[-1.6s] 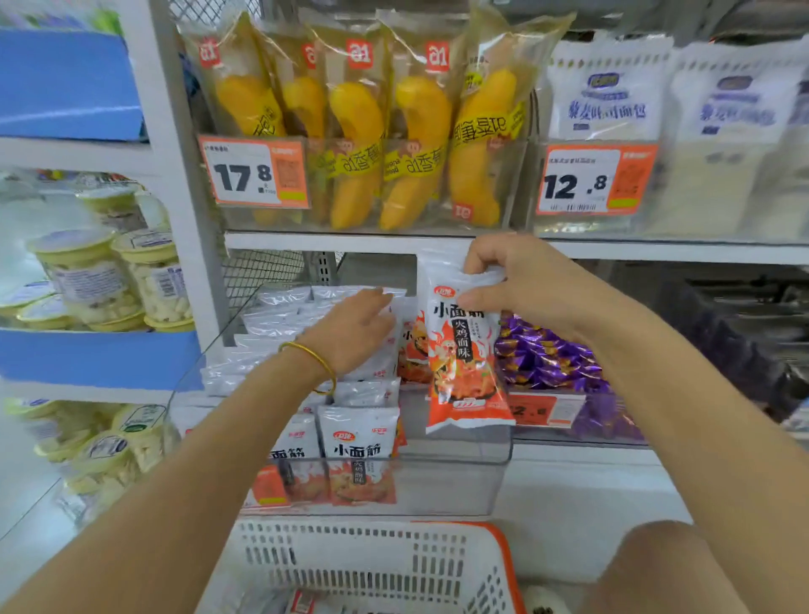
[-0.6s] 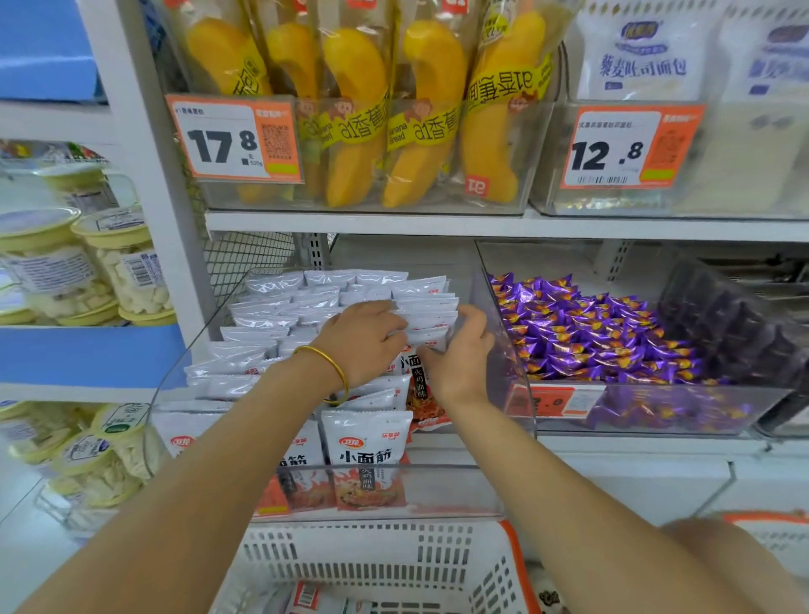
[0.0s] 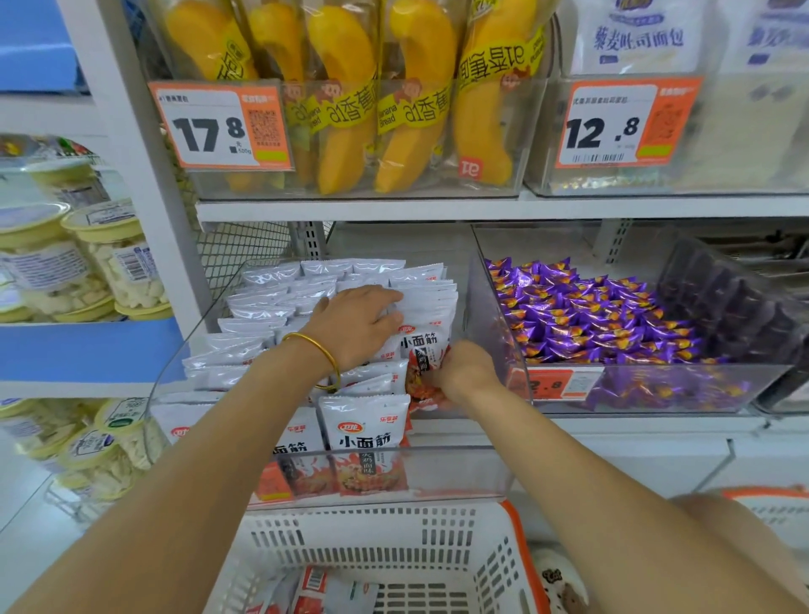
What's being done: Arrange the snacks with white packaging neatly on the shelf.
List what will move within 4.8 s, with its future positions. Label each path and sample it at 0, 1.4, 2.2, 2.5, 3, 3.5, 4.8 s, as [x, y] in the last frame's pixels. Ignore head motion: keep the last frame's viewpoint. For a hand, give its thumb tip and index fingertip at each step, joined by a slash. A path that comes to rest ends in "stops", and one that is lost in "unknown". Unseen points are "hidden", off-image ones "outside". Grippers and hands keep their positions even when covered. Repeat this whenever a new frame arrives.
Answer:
white and orange snack packet: hidden outside outside outside outside outside [459, 340]
white and orange snack packet: hidden outside outside outside outside outside [462, 342]
left hand: [404, 311]/[400, 294] [239, 579]/[263, 563] outside outside [286, 596]/[282, 603] outside [396, 348]/[396, 324]
right hand: [424, 376]/[428, 372] [336, 598]/[329, 599] [293, 593]/[293, 603] outside outside outside/[395, 545] [427, 298]/[429, 272]

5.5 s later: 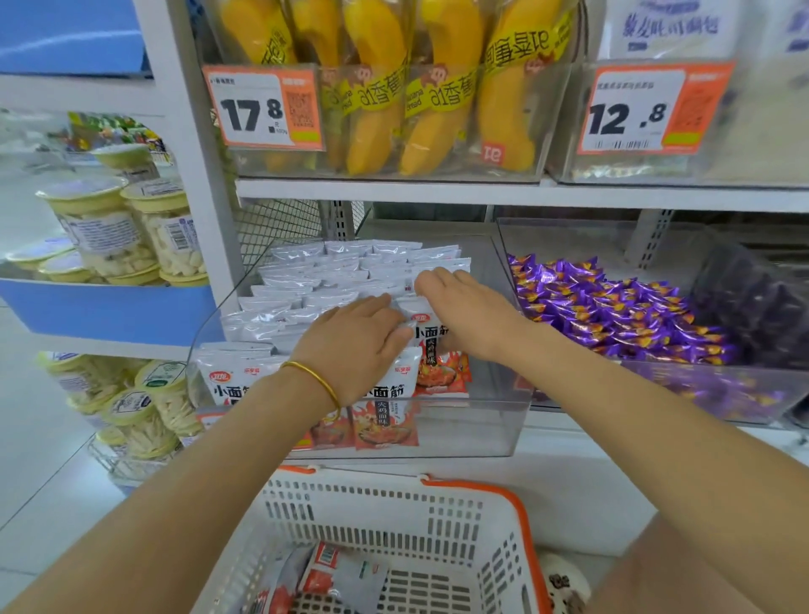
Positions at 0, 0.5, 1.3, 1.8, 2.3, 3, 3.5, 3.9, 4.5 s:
pair of white and orange snack packets: outside outside outside [366, 594] [451, 496] [448, 385] [459, 393] stops
white and orange snack packet: [344, 576] [344, 576] [344, 576] [344, 576] [344, 576] [344, 576] [344, 576] [326, 573] outside
left hand: [407, 325]/[406, 310] [289, 489]/[305, 473] outside outside/[359, 550] [411, 536]/[395, 438] [394, 373]/[392, 337] [234, 559]/[253, 544] outside/[197, 602] outside
right hand: [450, 338]/[422, 293] [391, 414]/[380, 376] outside [417, 558]/[392, 510] [462, 480]/[469, 423] [424, 372]/[429, 327] [329, 527]/[329, 515] outside/[345, 565] [265, 590]/[264, 602]

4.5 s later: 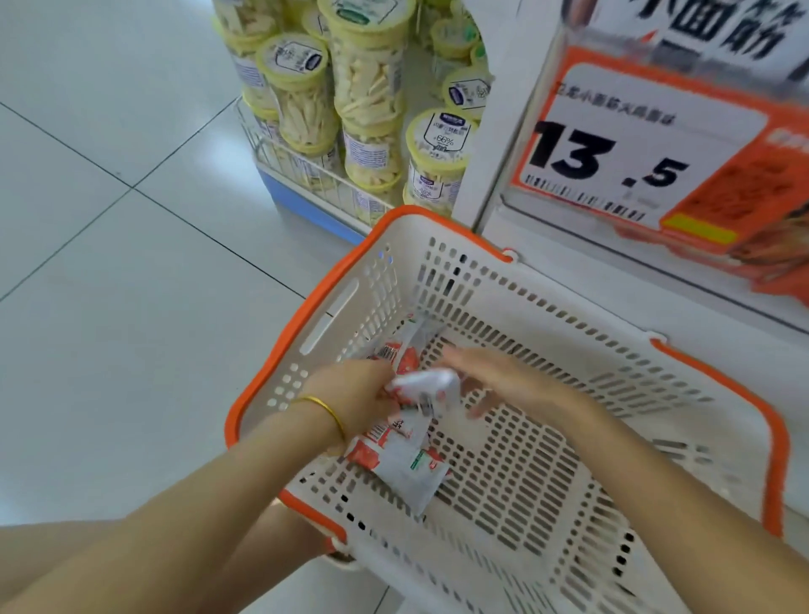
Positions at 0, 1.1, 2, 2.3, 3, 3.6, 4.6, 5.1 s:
white and orange snack packet: [425, 390] [657, 510] outside outside [591, 505] hidden hidden hidden
white and orange snack packet: [404, 348] [538, 362] [600, 369] [487, 372] [467, 382] [616, 416] outside outside
left hand: [402, 396]/[389, 392] [739, 586]/[665, 445] [775, 486]/[729, 432] [571, 453]/[567, 408] [513, 419]/[511, 394] outside/[782, 500] outside outside
right hand: [433, 364]/[422, 369] [706, 448]/[710, 477] [738, 457]/[730, 452] [608, 464]/[581, 436] [540, 469]/[544, 451] outside unknown

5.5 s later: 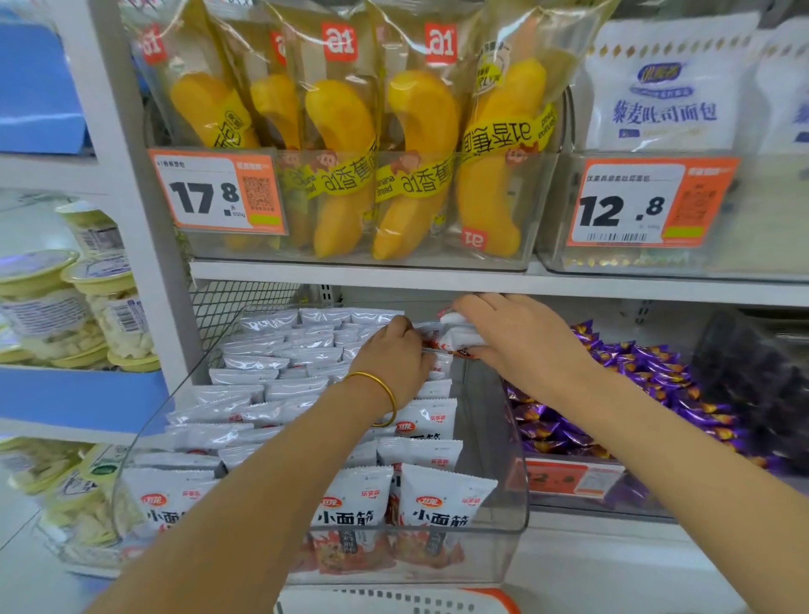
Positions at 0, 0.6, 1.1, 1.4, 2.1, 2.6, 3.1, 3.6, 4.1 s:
white and orange snack packet: [458, 339] [459, 337] [455, 351] [457, 355] [454, 358] [461, 379] stops
white and orange snack packet: [454, 320] [461, 326] [457, 343] [459, 349] [457, 351] hidden hidden hidden hidden
left hand: [427, 348]/[414, 339] [425, 344]/[415, 333] [419, 342]/[411, 332] [415, 339]/[409, 326] [414, 341]/[415, 327] [391, 353]/[401, 328] outside outside outside
right hand: [478, 347]/[462, 314] [462, 339]/[458, 303] [451, 365]/[444, 340] [454, 354]/[442, 314] [448, 340]/[453, 331] [491, 390]/[462, 361] outside outside outside

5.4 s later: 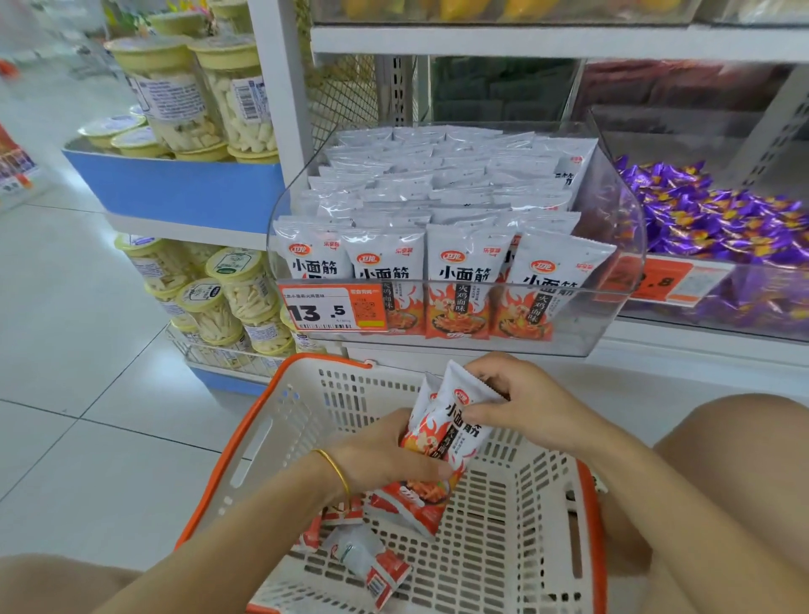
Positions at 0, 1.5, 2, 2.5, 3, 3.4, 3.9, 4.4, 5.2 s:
pair of white and orange snack packets: [439, 446] [624, 105] [601, 123] [570, 172] [567, 207] [578, 196] stops
white and orange snack packet: [368, 560] [368, 560] [368, 560] [368, 560] [368, 560] [368, 560] [362, 561] [409, 474] [308, 489]
white and orange snack packet: [313, 500] [313, 500] [313, 500] [313, 500] [313, 500] [313, 500] [313, 500] [317, 477] [293, 489]
left hand: [458, 472]/[452, 427] [511, 201]/[537, 167] [505, 197]/[519, 172] [509, 201]/[536, 170] [513, 199]/[541, 171] [438, 209]/[470, 199] [270, 477]/[284, 465] [319, 480]/[315, 486] [317, 478]/[309, 478]
right hand: [457, 412]/[449, 382] [648, 95]/[686, 65] [637, 108]/[665, 82] [574, 179]/[602, 126] [560, 186]/[569, 195] [534, 259]/[503, 239] [363, 555]/[381, 556] [405, 491]/[415, 477] [381, 452]/[376, 450]

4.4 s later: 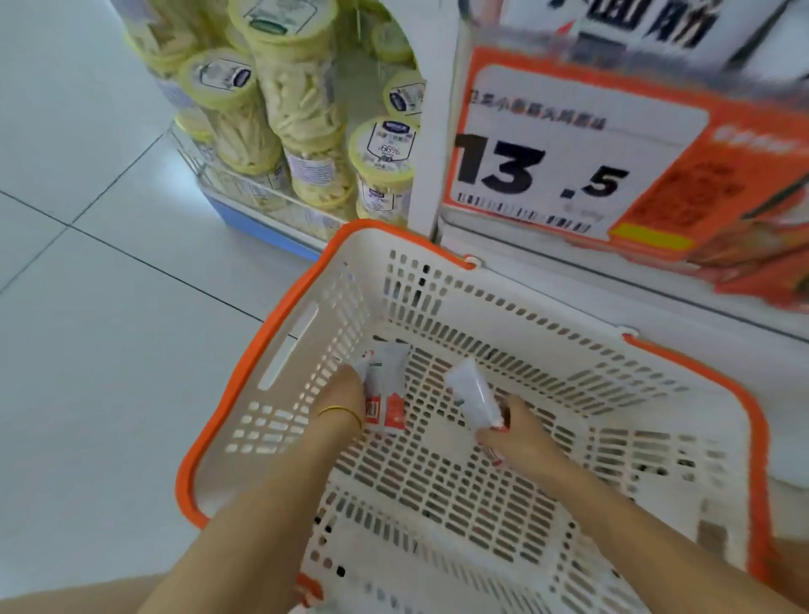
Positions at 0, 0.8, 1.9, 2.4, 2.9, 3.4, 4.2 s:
white and orange snack packet: [477, 405] [355, 402] [674, 576] hidden hidden hidden hidden
white and orange snack packet: [387, 386] [387, 386] [524, 436] outside hidden hidden outside
white and orange snack packet: [360, 376] [338, 400] [521, 470] outside hidden hidden hidden
left hand: [363, 382]/[356, 385] [371, 396]/[358, 389] [593, 415]/[547, 432] outside unknown
right hand: [474, 430]/[488, 416] [451, 376]/[444, 370] [588, 410]/[583, 344] unknown

